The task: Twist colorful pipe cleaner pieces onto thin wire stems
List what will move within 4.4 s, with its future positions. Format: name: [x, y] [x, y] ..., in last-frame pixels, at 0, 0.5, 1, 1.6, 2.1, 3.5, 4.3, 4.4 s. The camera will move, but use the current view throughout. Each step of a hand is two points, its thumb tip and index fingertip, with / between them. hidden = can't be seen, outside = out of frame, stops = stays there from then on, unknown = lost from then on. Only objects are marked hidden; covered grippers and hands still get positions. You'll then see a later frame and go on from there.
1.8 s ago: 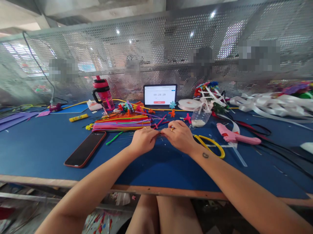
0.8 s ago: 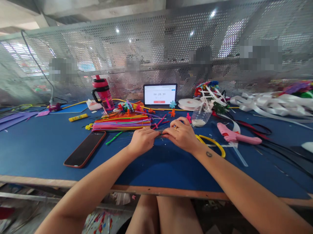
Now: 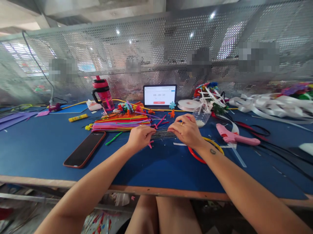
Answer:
right hand: [169, 128]/[170, 130] [166, 133]/[167, 126] [167, 131]/[169, 131] [168, 131]/[171, 130] [164, 133]/[166, 133] [169, 128]/[171, 130] [162, 133]/[165, 135] [162, 133]/[164, 134]

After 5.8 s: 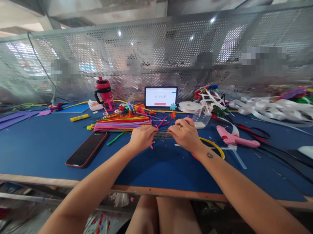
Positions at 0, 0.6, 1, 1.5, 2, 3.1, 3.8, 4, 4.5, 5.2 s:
left hand: [156, 132]/[157, 131] [157, 135]/[160, 135] [158, 135]/[160, 136] [159, 136]/[161, 136] [159, 137]/[160, 138] [158, 135]/[160, 135] stops
right hand: [168, 131]/[171, 131] [165, 132]/[167, 134] [165, 133]/[165, 135] [164, 134]/[164, 133] [165, 133]/[166, 136] [164, 134]/[165, 134] [164, 133]/[165, 131] [164, 133]/[166, 134] stops

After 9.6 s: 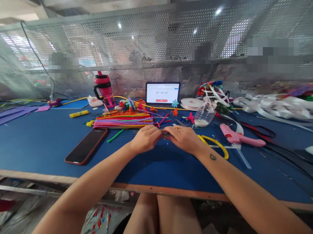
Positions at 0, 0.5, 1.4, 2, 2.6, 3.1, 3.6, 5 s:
left hand: [161, 135]/[161, 136] [161, 136]/[160, 136] [164, 137]/[163, 124] [161, 133]/[161, 134] [161, 134]/[162, 133] [160, 135]/[160, 134] [161, 133]/[162, 131] [161, 137]/[164, 134]

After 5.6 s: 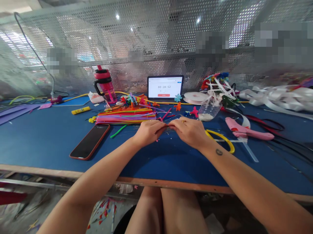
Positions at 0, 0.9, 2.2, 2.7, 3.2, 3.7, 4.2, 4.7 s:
thin wire stem: [168, 125] [168, 124] [169, 119] [168, 117] [168, 116] [169, 114] stops
left hand: [165, 128]/[167, 127] [164, 126]/[166, 124] [158, 120]/[162, 120] [155, 119]/[159, 119] [153, 117]/[157, 116] [150, 115]/[154, 114] [147, 113]/[151, 112] [142, 111]/[145, 110]
right hand: [171, 126]/[171, 125] [172, 125]/[173, 125] [180, 119]/[178, 119] [179, 120]/[179, 115] [183, 117]/[182, 115] [189, 112]/[186, 112] [194, 111]/[190, 111] [198, 109]/[196, 110]

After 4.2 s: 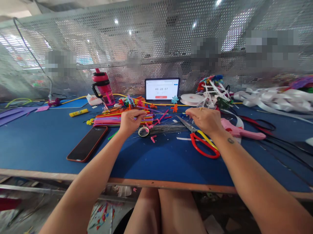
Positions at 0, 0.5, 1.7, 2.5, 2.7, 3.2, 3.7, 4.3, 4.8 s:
thin wire stem: [166, 114] [166, 113] [163, 113] [162, 115] [161, 114] [161, 119] [162, 123] stops
left hand: [144, 115]/[147, 114] [139, 113]/[142, 112] [139, 114]/[143, 114] [141, 115]/[145, 114] [143, 117]/[148, 116] [147, 119]/[151, 119] [152, 123]/[157, 124] [156, 125]/[161, 125] [157, 126]/[162, 127]
right hand: [189, 113]/[186, 112] [193, 111]/[191, 111] [185, 115]/[183, 121] [181, 118]/[177, 120] [173, 121]/[172, 117] [171, 122]/[171, 124] [167, 124]/[168, 127] [165, 126]/[167, 128] [165, 126]/[164, 128]

